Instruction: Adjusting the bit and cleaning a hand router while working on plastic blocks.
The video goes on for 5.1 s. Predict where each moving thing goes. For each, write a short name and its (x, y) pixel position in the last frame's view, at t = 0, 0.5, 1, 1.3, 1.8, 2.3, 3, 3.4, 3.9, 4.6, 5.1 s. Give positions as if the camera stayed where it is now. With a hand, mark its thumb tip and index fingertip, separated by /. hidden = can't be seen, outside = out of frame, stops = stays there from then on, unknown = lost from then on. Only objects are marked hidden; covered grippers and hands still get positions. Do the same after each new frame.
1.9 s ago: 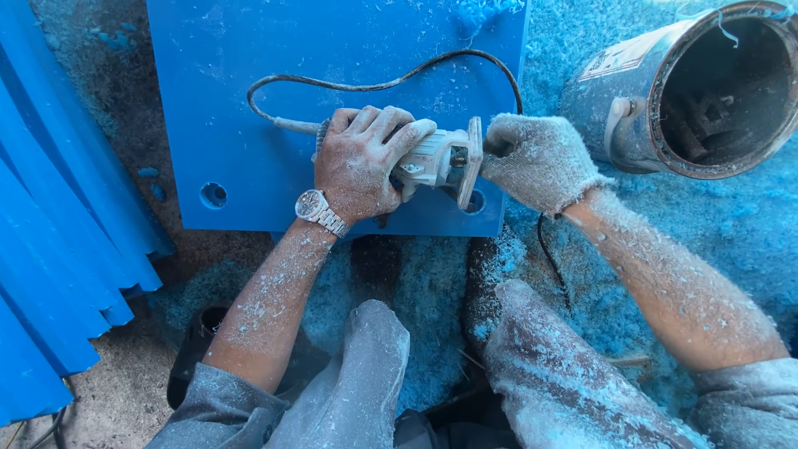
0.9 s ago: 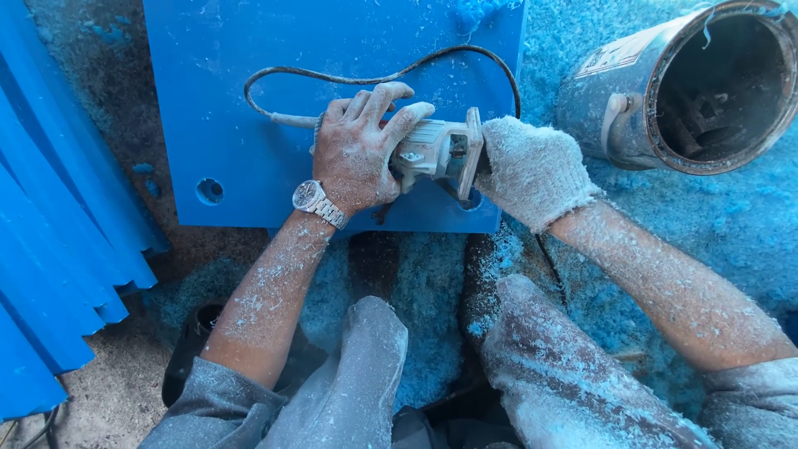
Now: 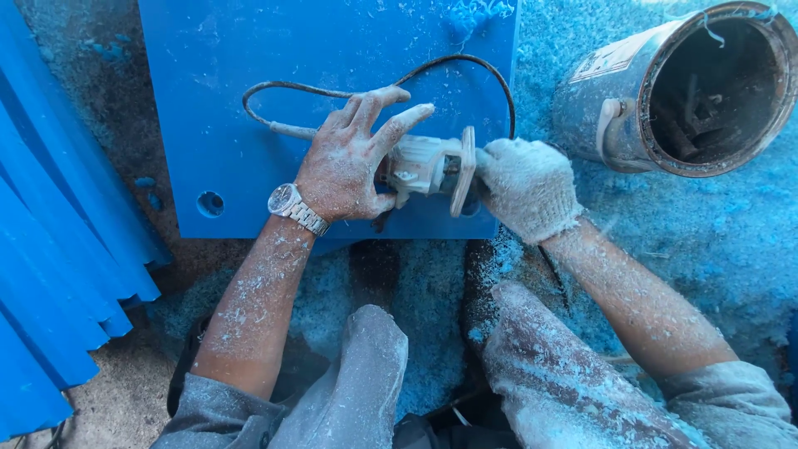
flat black wrench: hidden hidden hidden hidden hidden hidden hidden (418, 195) (416, 222) (427, 170) (431, 165)
left hand: (391, 204)/(426, 109) (388, 196)/(425, 110) (395, 199)/(429, 124) (412, 224)/(445, 174) (409, 223)/(396, 219) (458, 234)/(474, 199) (443, 241)/(452, 226) (407, 248)/(427, 236) (386, 245)/(394, 229) (443, 168)/(433, 155) (452, 165)/(449, 150)
right hand: (470, 185)/(478, 162) (474, 183)/(474, 165) (479, 186)/(480, 170) (477, 181)/(482, 166) (478, 179)/(480, 162) (477, 174)/(481, 158) (481, 164)/(484, 147) (481, 165)/(481, 151) (484, 166)/(484, 152) (487, 165)/(487, 147) (482, 159)/(483, 144)

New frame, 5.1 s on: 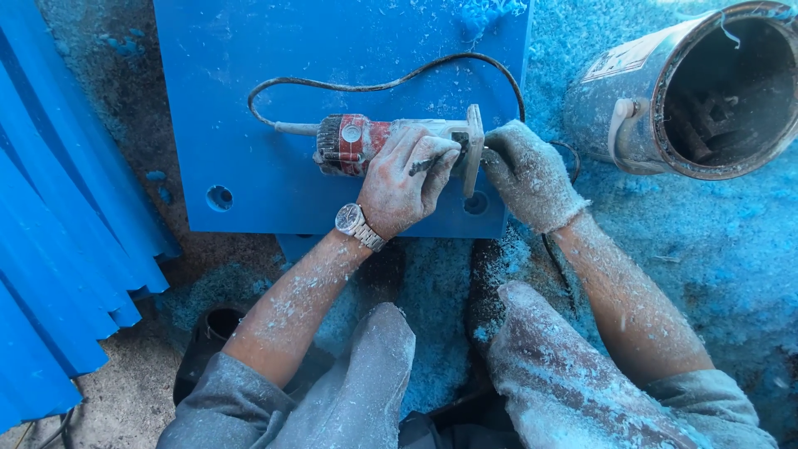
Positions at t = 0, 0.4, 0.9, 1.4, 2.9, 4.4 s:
flat black wrench: (430, 162) (430, 158) (425, 159) (425, 155) (425, 157) (423, 140)
left hand: (452, 163)/(449, 147) (449, 161)/(451, 143) (447, 158)/(449, 140) (447, 153)/(445, 138) (447, 155)/(444, 140) (443, 152)/(433, 135)
right hand: (483, 157)/(484, 142) (495, 144)/(488, 176) (491, 141)/(480, 153) (494, 139)/(484, 144) (520, 123)/(534, 124) (496, 181)/(475, 149)

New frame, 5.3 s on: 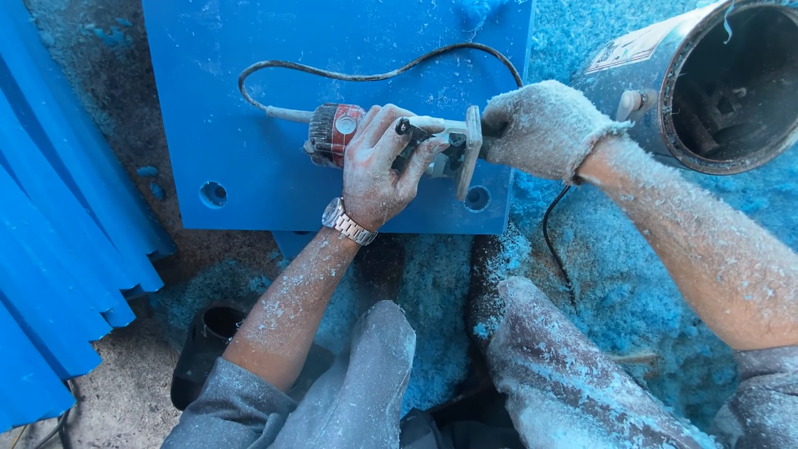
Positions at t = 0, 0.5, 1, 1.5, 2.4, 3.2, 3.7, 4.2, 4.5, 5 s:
flat black wrench: (420, 136) (424, 153) (425, 187) (422, 196) (417, 199) (412, 200) (412, 201) (409, 203) stops
left hand: (440, 145)/(430, 130) (443, 156)/(430, 144) (445, 183)/(444, 167) (440, 187)/(442, 171) (434, 190)/(439, 172) stops
right hand: (477, 151)/(490, 136) (491, 167)/(504, 157) (469, 162)/(480, 150) (471, 170)/(488, 159) (471, 171)/(480, 148) (473, 172)/(469, 148) (490, 170)/(485, 158) (469, 162)/(474, 139) (466, 164)/(483, 148) (484, 152)/(498, 147)

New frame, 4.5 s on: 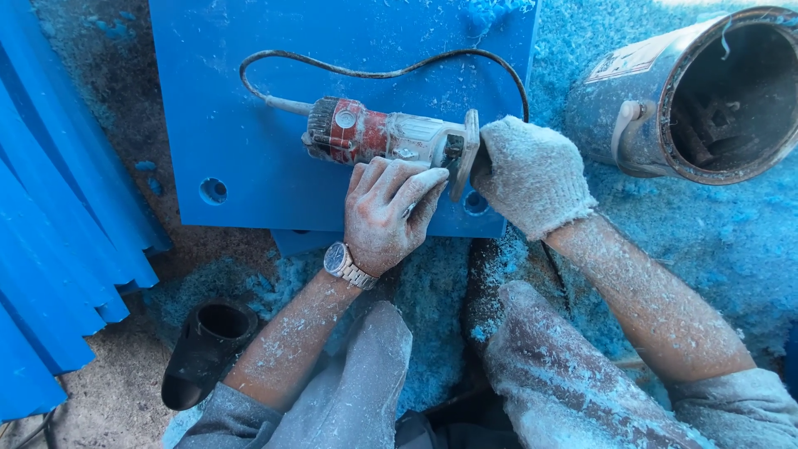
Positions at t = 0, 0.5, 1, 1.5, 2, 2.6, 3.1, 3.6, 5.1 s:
flat black wrench: (415, 206) (413, 209) (433, 229) (439, 204) (423, 206) stops
left hand: (437, 193)/(442, 173) (437, 193)/(442, 175) (418, 266)/(430, 253) (457, 251)/(468, 238) (508, 138)/(497, 136) (511, 140)/(504, 135) (493, 146)/(489, 140) (540, 127)/(521, 109) (540, 103)/(503, 96)
right hand: (473, 167)/(492, 152) (492, 156)/(506, 151) (481, 203)/(485, 199) (493, 196)/(495, 191) (491, 195)/(490, 192) stops

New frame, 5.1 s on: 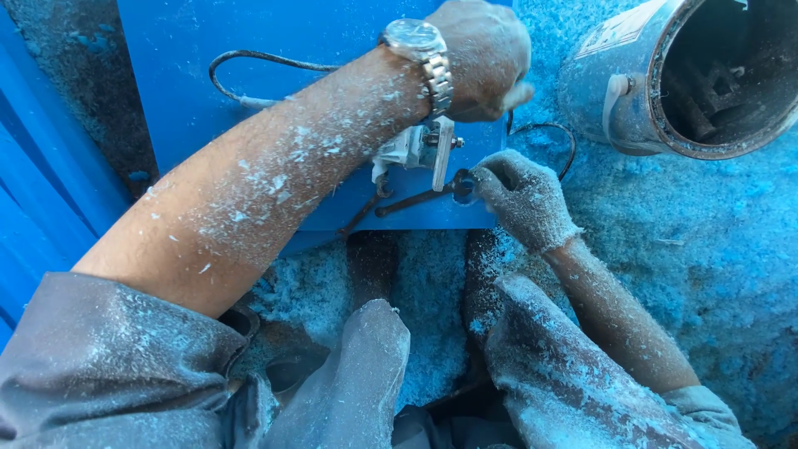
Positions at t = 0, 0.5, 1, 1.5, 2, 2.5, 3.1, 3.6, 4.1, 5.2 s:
red and silver hand router: (393, 145) (372, 135) (375, 135) (377, 136) (376, 138) (375, 140) (375, 141) (375, 146) stops
left hand: (521, 89)/(484, 85) (406, 61)/(388, 56) (399, 78)/(376, 70) (396, 78)/(372, 63) (395, 81)/(373, 72) (394, 81)/(373, 72) (395, 86)/(370, 78) (392, 80)/(368, 69) (365, 54)/(350, 68) (345, 91)/(334, 101)
right hand: (478, 179)/(477, 176) (455, 163)/(457, 136) (465, 170)/(464, 150) (470, 171)/(467, 145) (465, 183)/(460, 152) (463, 163)/(463, 149) (464, 159)/(459, 151) (452, 183)/(450, 154) (459, 176)/(455, 175) (459, 169)/(454, 184)

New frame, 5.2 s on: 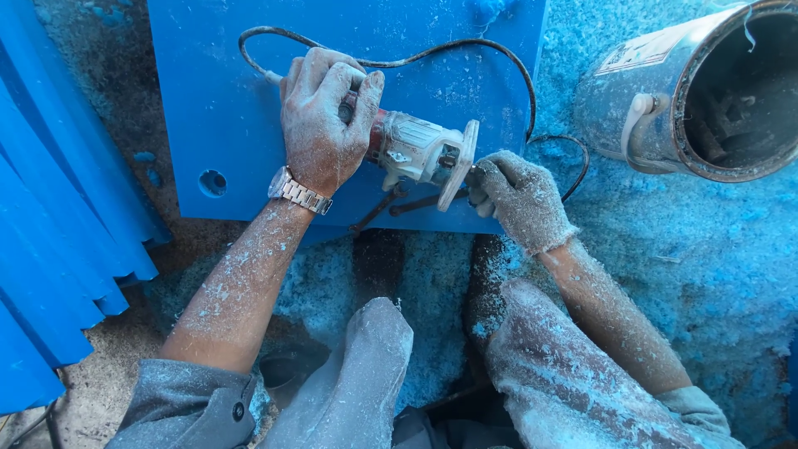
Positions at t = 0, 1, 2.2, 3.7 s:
red and silver hand router: (395, 140) (397, 139) (396, 142) (426, 139)
flat black wrench: (425, 202) (425, 202) (425, 202) (555, 214)
left hand: (379, 81)/(364, 90) (382, 91)/(365, 92) (377, 93)/(361, 100) (535, 213)/(542, 201)
right hand: (484, 169)/(477, 184) (478, 164)/(469, 176) (489, 182)/(479, 166) (573, 228)/(557, 229)

